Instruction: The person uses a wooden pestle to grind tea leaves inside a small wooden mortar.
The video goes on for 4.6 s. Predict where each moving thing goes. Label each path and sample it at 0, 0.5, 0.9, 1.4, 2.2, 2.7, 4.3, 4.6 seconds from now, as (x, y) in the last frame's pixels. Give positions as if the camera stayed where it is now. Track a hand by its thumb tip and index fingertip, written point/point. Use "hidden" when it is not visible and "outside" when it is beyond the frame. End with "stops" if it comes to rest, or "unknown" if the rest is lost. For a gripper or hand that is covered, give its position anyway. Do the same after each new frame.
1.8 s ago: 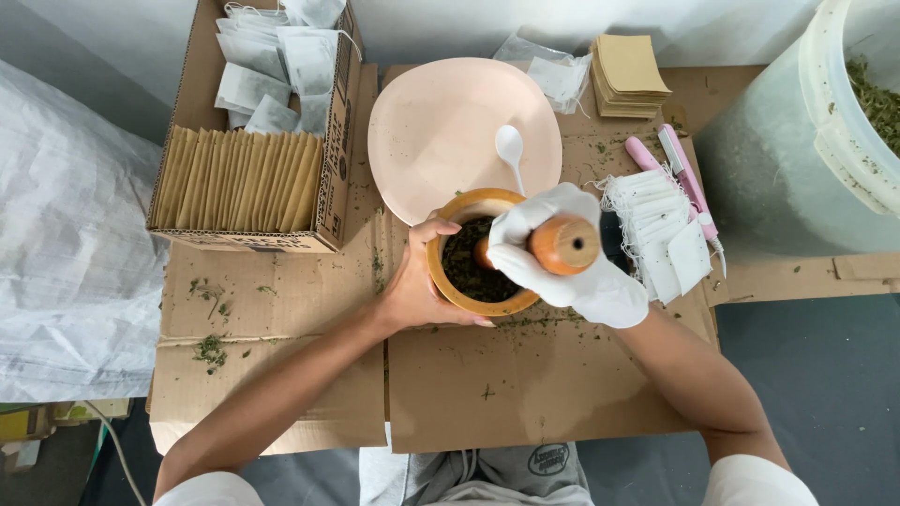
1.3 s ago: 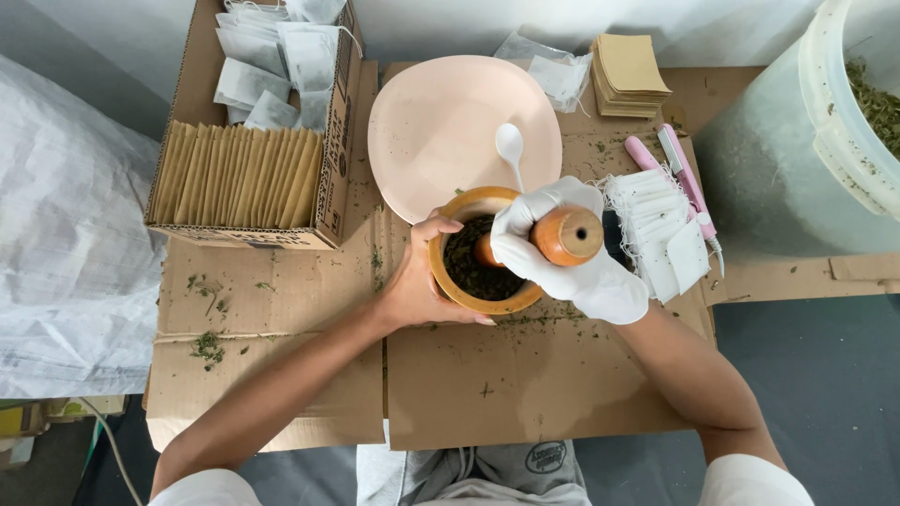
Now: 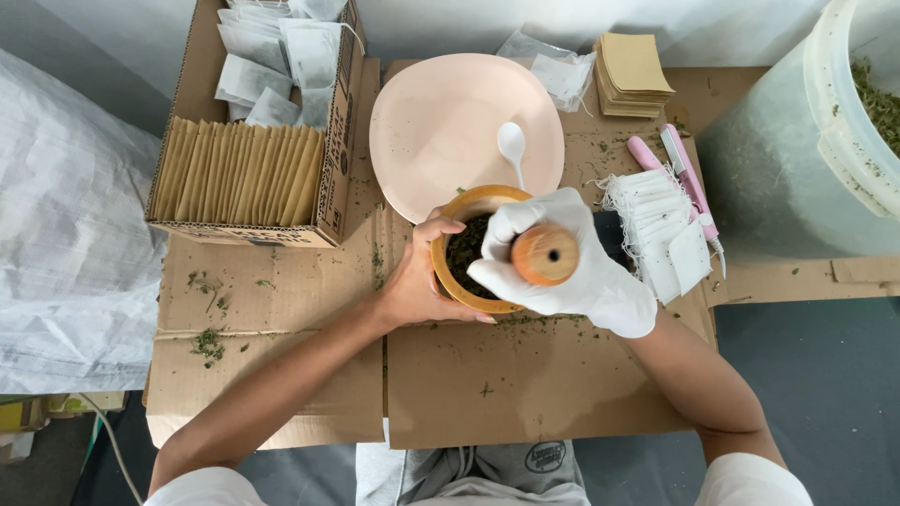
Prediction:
wooden pestle: (526, 254) (538, 239) (545, 227) (544, 244) (554, 237) (557, 230) (573, 232) (548, 233)
right hand: (481, 267)/(494, 254) (495, 256)/(506, 237) (512, 209)/(529, 223) (514, 254)/(519, 256) (535, 236)/(579, 248) (543, 236)/(579, 227) (553, 224)/(566, 244) (508, 236)/(532, 243)

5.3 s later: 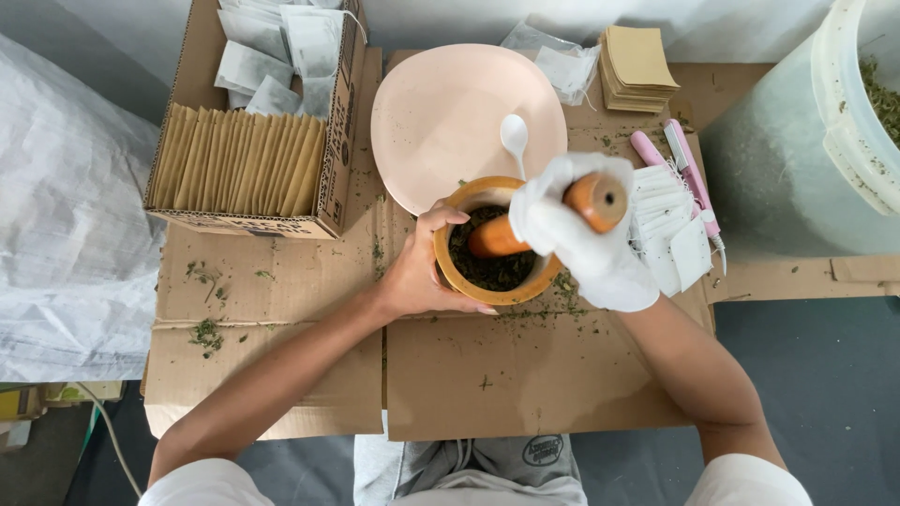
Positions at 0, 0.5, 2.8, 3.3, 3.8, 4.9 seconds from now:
wooden pestle: (551, 219) (540, 239) (553, 230) (554, 234) (540, 242) (542, 228)
right hand: (535, 200)/(549, 220) (521, 227)/(526, 242) (521, 221)/(553, 234) (560, 243)/(579, 252) (536, 243)/(556, 246) (508, 215)/(526, 238)

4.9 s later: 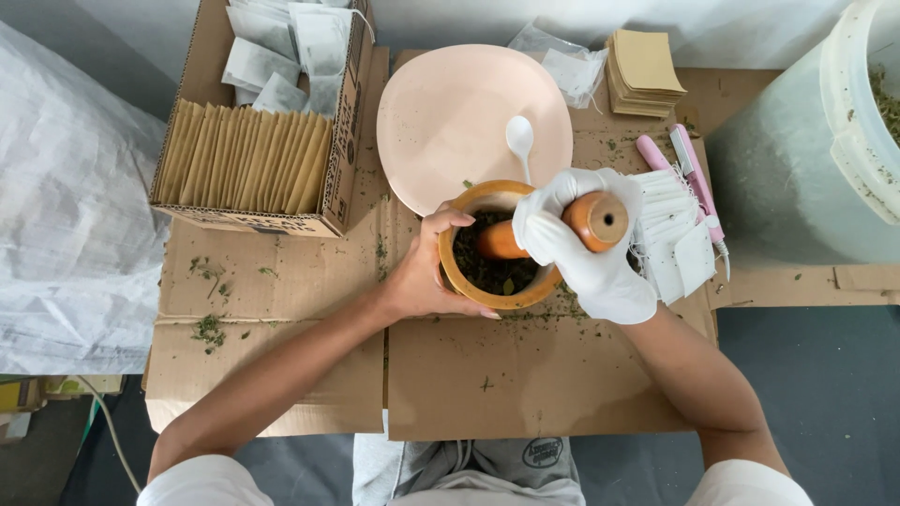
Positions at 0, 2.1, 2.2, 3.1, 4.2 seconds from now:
right hand: (520, 217)/(537, 240) (601, 203)/(609, 224) (513, 224)/(530, 227) (539, 194)/(562, 211) (579, 192)/(578, 229)

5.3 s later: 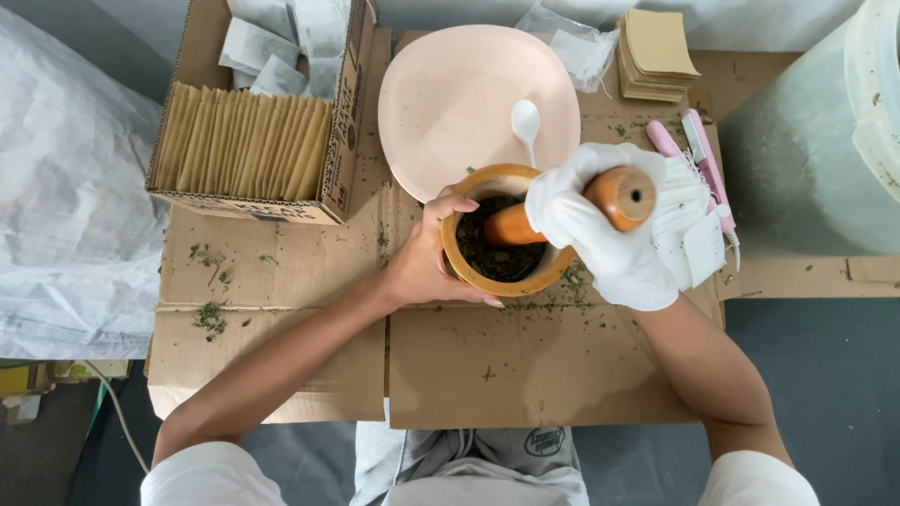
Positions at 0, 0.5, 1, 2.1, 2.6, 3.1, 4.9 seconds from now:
wooden pestle: (570, 212) (566, 226) (565, 237) (560, 225) (564, 232) (571, 233) (555, 240)
right hand: (611, 168)/(622, 189) (541, 222)/(552, 233) (545, 233)/(549, 242) (518, 216)/(537, 236) (531, 214)/(545, 233) (530, 226)/(534, 233) (522, 257)/(527, 248)

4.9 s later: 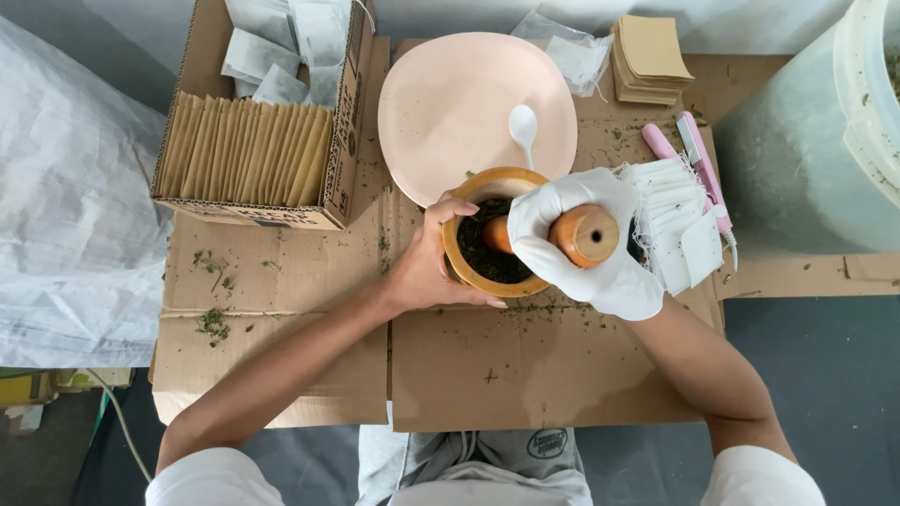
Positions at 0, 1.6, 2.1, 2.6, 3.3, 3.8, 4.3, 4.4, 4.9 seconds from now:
wooden pestle: (550, 236) (547, 218) (540, 230) (555, 216) (589, 238) (573, 217) (573, 220) (555, 215) (550, 215)
right hand: (518, 253)/(523, 244) (518, 208)/(535, 227) (568, 170)/(570, 192) (545, 204)/(557, 216) (604, 258)/(613, 265) (566, 184)/(585, 211) (613, 177)/(645, 205) (594, 148)/(649, 174) (606, 138)/(644, 172)

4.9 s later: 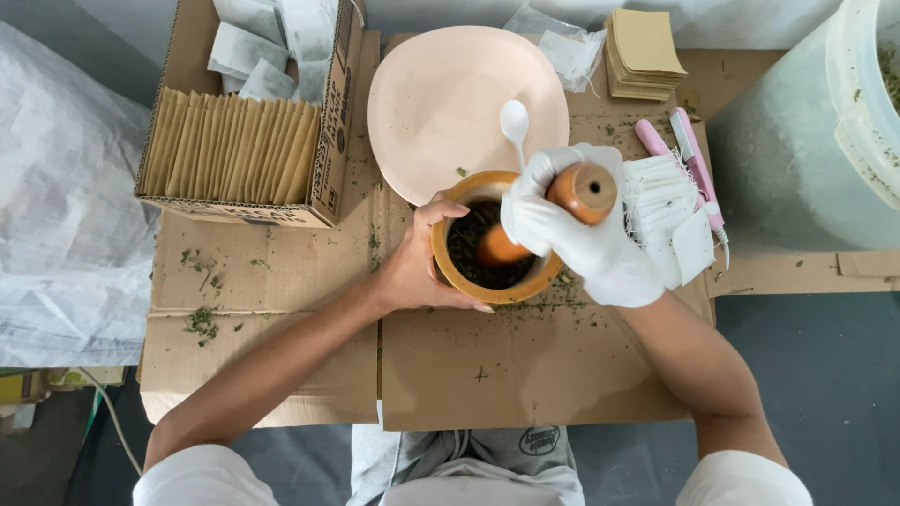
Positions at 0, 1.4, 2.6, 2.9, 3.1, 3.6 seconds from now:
wooden pestle: (546, 216) (547, 221) (589, 227) (552, 229) (555, 223) (555, 233)
right hand: (603, 138)/(641, 173) (586, 181)/(588, 210) (615, 187)/(629, 200) (525, 224)/(541, 229) (555, 190)/(577, 216) (588, 193)/(611, 184)

